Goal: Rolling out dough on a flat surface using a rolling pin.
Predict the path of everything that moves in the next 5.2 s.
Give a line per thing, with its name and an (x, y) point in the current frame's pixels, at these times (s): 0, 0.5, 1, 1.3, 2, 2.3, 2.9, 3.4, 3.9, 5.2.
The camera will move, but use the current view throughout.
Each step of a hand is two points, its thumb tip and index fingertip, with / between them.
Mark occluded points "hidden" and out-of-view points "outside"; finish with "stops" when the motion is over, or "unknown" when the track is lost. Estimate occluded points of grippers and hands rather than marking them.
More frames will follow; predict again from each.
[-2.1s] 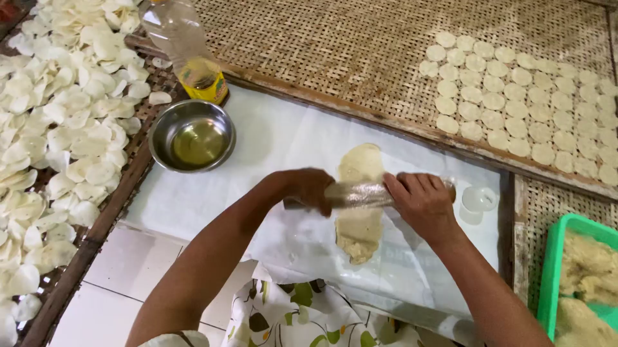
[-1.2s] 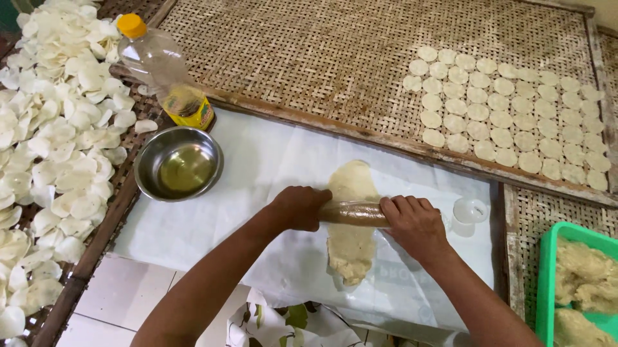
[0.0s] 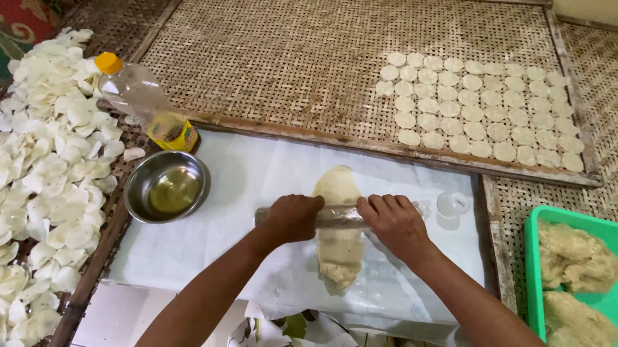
plastic-wrapped wooden rolling pin: (340, 216) (339, 224) (339, 246) (347, 206) (347, 229) (348, 205) (350, 215) (355, 217) (357, 222) (357, 254)
left hand: (308, 231)/(316, 212) (304, 227)/(315, 210) (296, 268)/(311, 244) (315, 211)/(322, 190) (321, 221)/(312, 216) (313, 187)/(307, 185) (322, 205)/(316, 181) (333, 178)/(332, 144) (326, 190)/(337, 164) (344, 219)/(337, 188)
right hand: (368, 212)/(362, 202) (372, 237)/(363, 212) (369, 253)/(361, 231) (392, 220)/(389, 200) (370, 234)/(371, 211) (379, 184)/(384, 189) (375, 205)/(373, 193) (362, 188)/(360, 169) (365, 204)/(363, 188) (366, 213)/(363, 190)

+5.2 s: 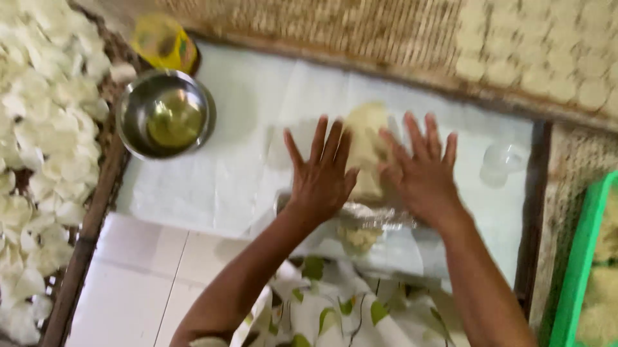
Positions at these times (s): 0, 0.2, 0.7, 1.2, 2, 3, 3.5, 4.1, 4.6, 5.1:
plastic-wrapped wooden rolling pin: (365, 213) (362, 217) (365, 213) (362, 212) (364, 201) (364, 216) (366, 161) (373, 142) (376, 165) (374, 163)
left hand: (355, 172)/(350, 132) (343, 183)/(338, 146) (336, 197)/(335, 157) (336, 202)/(333, 169) (334, 191)/(338, 166) (322, 233)/(331, 205) (336, 146)/(335, 103) (338, 119)/(346, 68) (348, 172)/(344, 142) (342, 171)/(339, 150)
right hand: (383, 165)/(384, 134) (374, 181)/(379, 153) (370, 197)/(373, 168) (367, 204)/(376, 173) (385, 195)/(384, 170) (372, 243)/(388, 203) (391, 145)/(391, 122) (396, 112)/(393, 81) (393, 185)/(395, 147) (401, 181)/(396, 146)

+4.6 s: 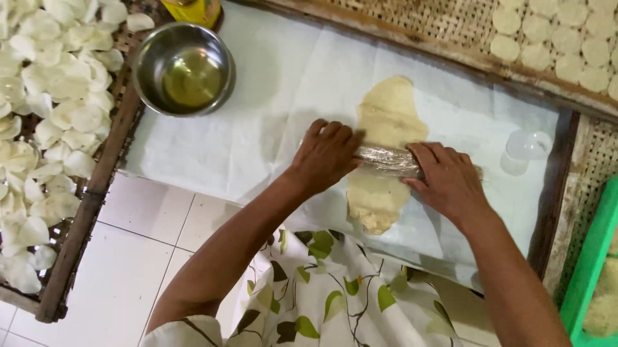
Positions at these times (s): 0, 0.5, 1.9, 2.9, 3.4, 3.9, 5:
plastic-wrapped wooden rolling pin: (390, 161) (391, 159) (399, 173) (384, 194) (375, 183) (386, 159) (376, 197)
left hand: (362, 165)/(361, 135) (356, 164)/(355, 143) (326, 214)/(324, 210) (333, 195)/(349, 169) (360, 190)/(347, 157) (352, 123)/(368, 81) (338, 199)/(342, 169)
right hand: (405, 183)/(411, 145) (417, 179)/(415, 143) (405, 153)/(404, 148) (404, 212)/(410, 181) (395, 183)/(404, 167) (420, 123)/(410, 101) (429, 214)/(430, 209)

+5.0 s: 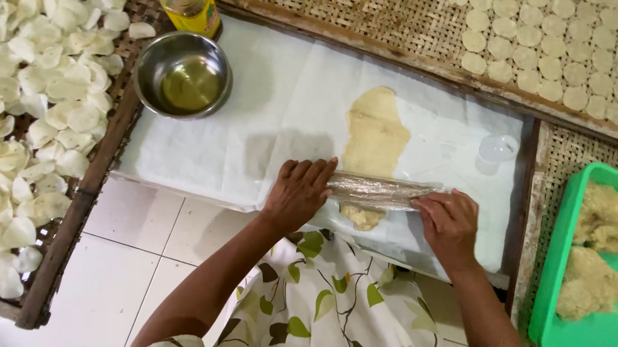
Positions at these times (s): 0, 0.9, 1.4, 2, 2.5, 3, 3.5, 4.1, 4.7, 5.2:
plastic-wrapped wooden rolling pin: (367, 190) (379, 164) (381, 155) (387, 112) (383, 141) (368, 161) (365, 171) (370, 173) (360, 195) (366, 174)
left hand: (332, 192)/(335, 163) (334, 156)/(366, 143) (354, 151)/(360, 117) (343, 83)/(382, 42) (359, 128)/(359, 94) (344, 159)/(345, 126) (344, 181)/(344, 141) (350, 149)/(350, 115) (336, 191)/(335, 157) (345, 156)/(348, 124)
right hand: (416, 206)/(417, 201) (419, 186)/(411, 152) (422, 144)/(414, 134) (423, 82)/(423, 57) (415, 129)/(415, 109) (405, 166)/(409, 142) (384, 195)/(402, 161) (394, 157)/(392, 135) (378, 204)/(391, 173) (387, 174)/(401, 144)

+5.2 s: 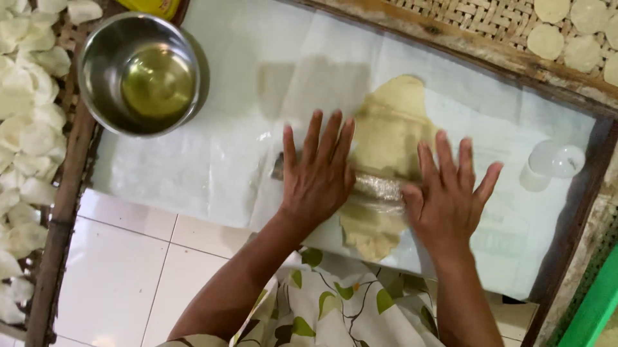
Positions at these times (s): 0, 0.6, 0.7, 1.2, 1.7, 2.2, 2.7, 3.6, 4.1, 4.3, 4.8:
plastic-wrapped wooden rolling pin: (375, 187) (384, 176) (385, 174) (388, 141) (390, 151) (396, 125) (404, 112) (408, 133) (405, 112) (407, 108) (401, 127)
left hand: (349, 161)/(352, 120) (366, 174)/(363, 127) (363, 171)/(360, 128) (350, 120)/(387, 63) (363, 137)/(369, 93) (353, 107)/(386, 46) (353, 82)/(397, 15) (367, 110)/(377, 58) (369, 65)/(387, 14) (370, 60)/(390, 11) (375, 99)/(385, 43)
right hand: (401, 189)/(423, 141) (423, 179)/(434, 146) (415, 188)/(427, 148) (419, 126)/(427, 81) (415, 162)/(440, 113) (431, 109)/(447, 62) (439, 92)/(456, 39) (441, 127)/(466, 75) (444, 91)/(466, 30) (448, 84)/(474, 23) (433, 120)/(457, 60)

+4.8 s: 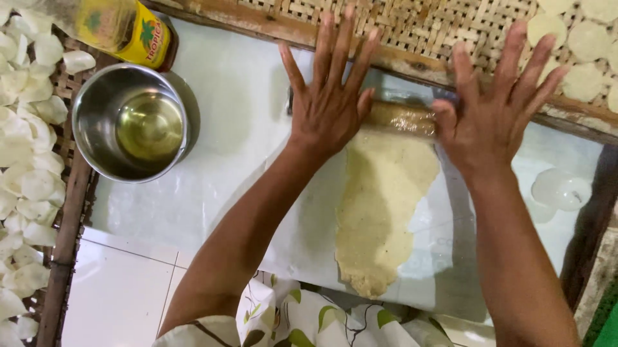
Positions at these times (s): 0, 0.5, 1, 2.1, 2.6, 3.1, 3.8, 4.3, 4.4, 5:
plastic-wrapped wooden rolling pin: (398, 120) (389, 160) (395, 108) (394, 150) (383, 148) (369, 204) (362, 209) (366, 209) (363, 223) (375, 216)
left hand: (371, 90)/(377, 30) (353, 187)/(354, 145) (365, 119)/(358, 60) (371, 163)/(388, 119) (348, 162)/(372, 121) (331, 232)/(362, 178) (349, 258)/(378, 175) (338, 243)/(369, 176) (342, 247)/(376, 179) (352, 238)/(380, 215)
right hand: (432, 111)/(457, 44) (416, 194)/(440, 147) (436, 111)/(460, 57) (435, 154)/(442, 122) (488, 181)/(491, 179) (491, 199)/(529, 146) (423, 209)/(423, 202) (436, 235)/(439, 225) (434, 259)/(446, 240) (418, 242)/(422, 203)

